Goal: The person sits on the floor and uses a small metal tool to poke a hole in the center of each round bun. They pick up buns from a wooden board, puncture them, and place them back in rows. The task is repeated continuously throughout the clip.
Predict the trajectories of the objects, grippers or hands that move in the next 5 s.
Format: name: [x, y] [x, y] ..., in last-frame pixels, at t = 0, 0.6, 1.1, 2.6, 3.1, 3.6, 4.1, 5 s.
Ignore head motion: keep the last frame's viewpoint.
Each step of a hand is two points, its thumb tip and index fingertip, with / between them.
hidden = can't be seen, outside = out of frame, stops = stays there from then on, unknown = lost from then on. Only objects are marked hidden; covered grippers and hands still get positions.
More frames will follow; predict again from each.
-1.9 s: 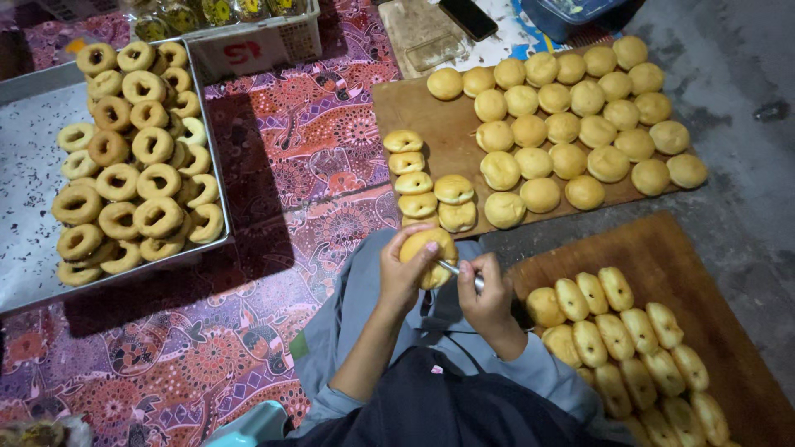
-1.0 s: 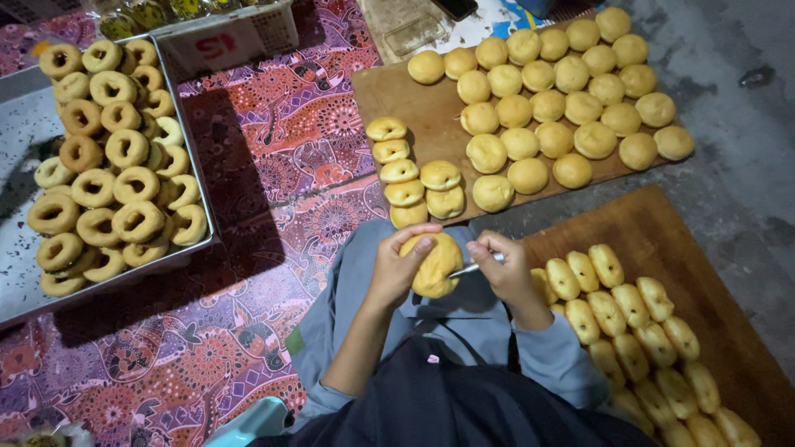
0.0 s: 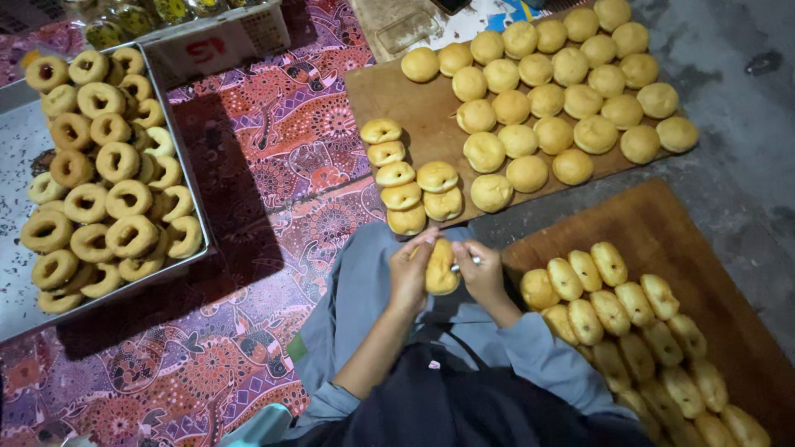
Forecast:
small metal poking tool: [467, 263] [534, 216] [563, 226] [447, 264] [460, 274] [465, 272] [466, 269] [530, 227]
round golden bun: [440, 267] [444, 171] [428, 154] stops
round golden bun: [420, 65] [420, 65] [429, 53] [415, 246] [424, 272] [424, 277] [432, 271] [443, 136]
left hand: [432, 241]/[439, 235] [443, 187]/[450, 152] [429, 91]/[418, 85] [423, 237]/[421, 218] [434, 245]/[439, 237] [432, 251]/[435, 244] [430, 249]/[434, 241] [435, 169]/[442, 130]
right hand: [457, 244]/[458, 257] [551, 199]/[542, 213] [580, 211]/[571, 224] [447, 257]/[449, 259] [451, 255]/[456, 266] [449, 256]/[451, 265] [455, 250]/[457, 257] [544, 214]/[540, 223]

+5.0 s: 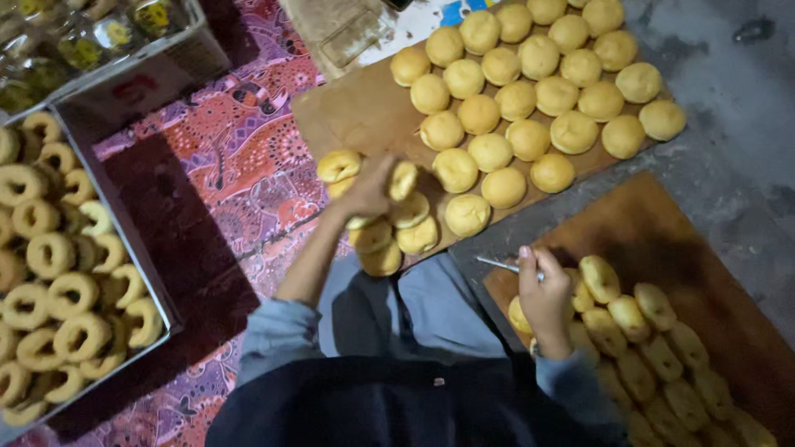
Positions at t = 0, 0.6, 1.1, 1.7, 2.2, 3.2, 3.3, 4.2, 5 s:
small metal poking tool: [509, 266] [499, 288] [524, 304] [465, 338] [479, 342] [488, 320] [486, 323] [602, 300] [545, 281]
round golden bun: [401, 180] [381, 163] stops
round golden bun: [467, 215] [467, 215] [485, 251] [409, 313] [427, 332] [451, 326] [446, 334] [478, 231] [461, 215]
round golden bun: [455, 170] [455, 170] [455, 170] [455, 170] [455, 170] [455, 170] [455, 170] [455, 170] [473, 174]
left hand: [401, 205]/[403, 159] [412, 199]/[415, 169] [485, 250]/[470, 231] [385, 301]/[397, 283] [430, 316]/[431, 303] [438, 308]/[447, 296] [434, 304]/[447, 297] [472, 251]/[489, 212] [465, 171]/[458, 151]
right hand: [522, 253]/[519, 260] [510, 273]/[507, 284] [535, 302]/[531, 304] [470, 335]/[474, 335] [477, 324]/[476, 330] [473, 303]/[473, 306] [466, 307]/[467, 317] [624, 285]/[619, 301] [553, 286]/[555, 278]

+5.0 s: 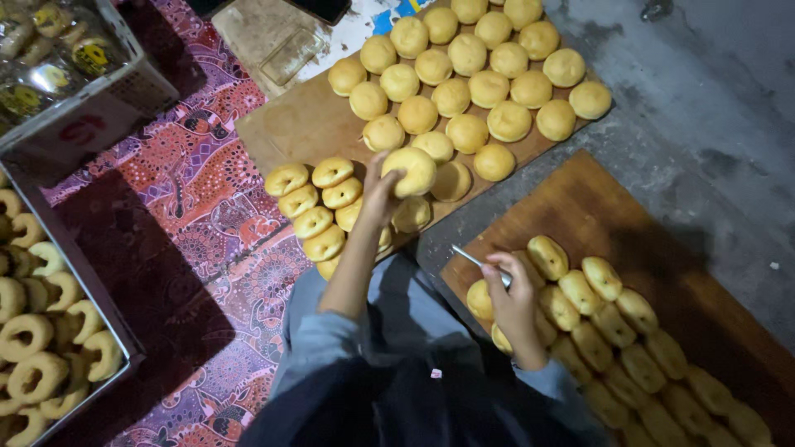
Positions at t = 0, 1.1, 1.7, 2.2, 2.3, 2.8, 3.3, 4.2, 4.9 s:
small metal poking tool: [481, 264] [409, 334] [424, 324] [416, 315] [411, 319] [396, 375] [390, 375] [510, 304] [460, 277]
round golden bun: [409, 171] [365, 333] [386, 335] [379, 320] [366, 323] [357, 354] [361, 356] [399, 191] [386, 190]
left hand: [401, 170]/[395, 152] [369, 325]/[366, 293] [383, 309]/[388, 295] [410, 350]/[380, 290] [396, 349]/[368, 289] [384, 388]/[366, 322] [396, 385]/[376, 331] [401, 207]/[411, 173] [400, 138]/[374, 119]
right hand: [488, 268]/[490, 261] [395, 324]/[405, 327] [405, 309]/[407, 316] [397, 308]/[404, 307] [415, 319]/[423, 313] [403, 386]/[408, 376] [388, 381]/[391, 373] [515, 302]/[521, 301] [469, 282]/[468, 281]

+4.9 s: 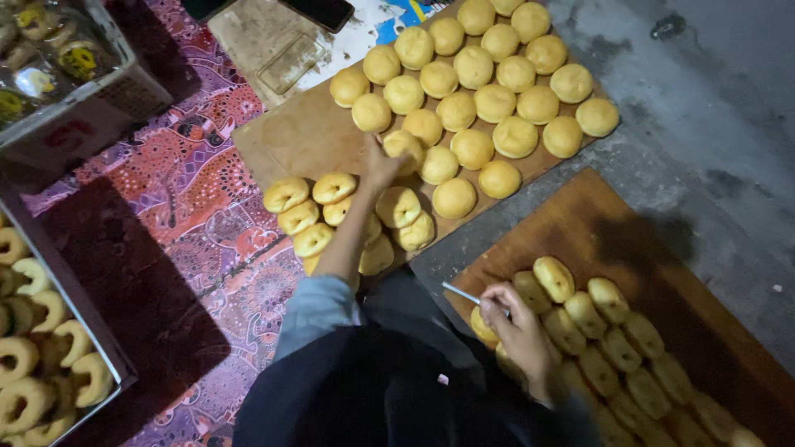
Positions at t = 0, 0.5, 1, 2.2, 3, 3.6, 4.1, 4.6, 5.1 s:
small metal poking tool: [473, 298] [441, 313] [419, 367] [421, 332] [498, 286] [478, 279] [421, 220] [358, 234] [331, 336]
round golden bun: [401, 150] [379, 309] [375, 377] [385, 354] [386, 187] [379, 189] stops
round golden bun: [371, 113] [371, 113] [371, 113] [371, 113] [371, 113] [369, 105] [365, 130] [323, 199] [293, 329]
left hand: [408, 151]/[381, 131] [360, 287]/[367, 265] [383, 344]/[382, 320] [371, 320]/[385, 316] [389, 211]/[395, 178] [378, 107]/[356, 102] [358, 127]/[361, 119] [324, 184]/[343, 176] [309, 302]/[324, 295]
right hand: [483, 304]/[481, 302] [451, 318]/[449, 311] [406, 354]/[411, 359] [397, 319]/[404, 331] [517, 269]/[507, 277] [494, 262]/[490, 277] [424, 222]/[426, 222] [365, 233]/[369, 242] [331, 316]/[336, 328]

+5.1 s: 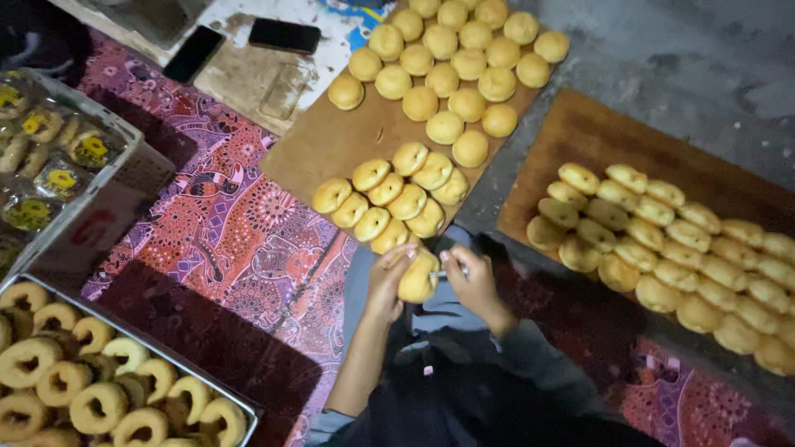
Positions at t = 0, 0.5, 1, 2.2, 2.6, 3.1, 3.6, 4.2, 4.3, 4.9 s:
small metal poking tool: [447, 272] [466, 275] [457, 244] [471, 196] [456, 194] [471, 241] [466, 246] [459, 238] [455, 232] [473, 235]
round golden bun: [417, 276] [440, 283] [433, 246] [389, 146] stops
round golden bun: [347, 91] [347, 91] [347, 91] [383, 109] [404, 196] [429, 244] [433, 257] [432, 252] [430, 244] [351, 166]
left hand: [415, 254]/[420, 248] [431, 257]/[437, 254] [451, 262]/[429, 229] [377, 108]/[364, 100] [391, 182]/[388, 171] [429, 230]/[428, 216] [414, 230]/[429, 229] [411, 233]/[420, 228] [415, 225]/[423, 220] [352, 182]/[355, 150]
right hand: [440, 255]/[447, 265] [453, 260]/[455, 270] [445, 230]/[449, 235] [478, 195]/[480, 195] [464, 191]/[465, 191] [462, 225]/[464, 236] [450, 230]/[453, 240] [442, 223]/[446, 233] [442, 215]/[445, 223] [488, 220]/[486, 236]

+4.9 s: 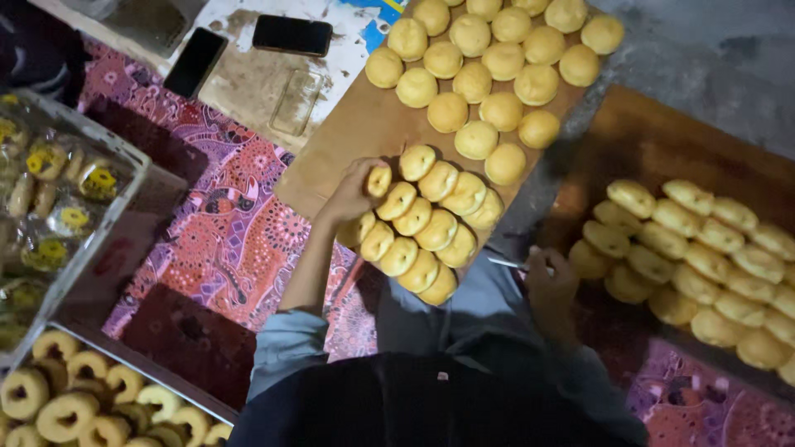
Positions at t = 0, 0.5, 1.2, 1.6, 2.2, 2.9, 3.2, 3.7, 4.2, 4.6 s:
small metal poking tool: [515, 264] [549, 364] [621, 388] outside hidden hidden hidden [569, 354] [600, 369] [589, 372]
pink plastic stool: hidden outside outside outside outside outside [764, 425] [244, 310] [299, 279] [343, 287]
left hand: [380, 199]/[384, 165] [380, 206]/[379, 170] [381, 251]/[385, 242] [403, 245]/[404, 236] [410, 269]/[411, 263] [524, 332]/[525, 330] outside/[670, 431] [234, 425]/[246, 396] [354, 298]/[355, 291] [416, 302]/[416, 298]
right hand: [534, 250]/[530, 266] [573, 355]/[568, 360] [647, 387]/[633, 391] outside outside outside [710, 414]/[698, 397] [573, 370]/[562, 365] [619, 394]/[610, 389] [603, 389]/[594, 383]

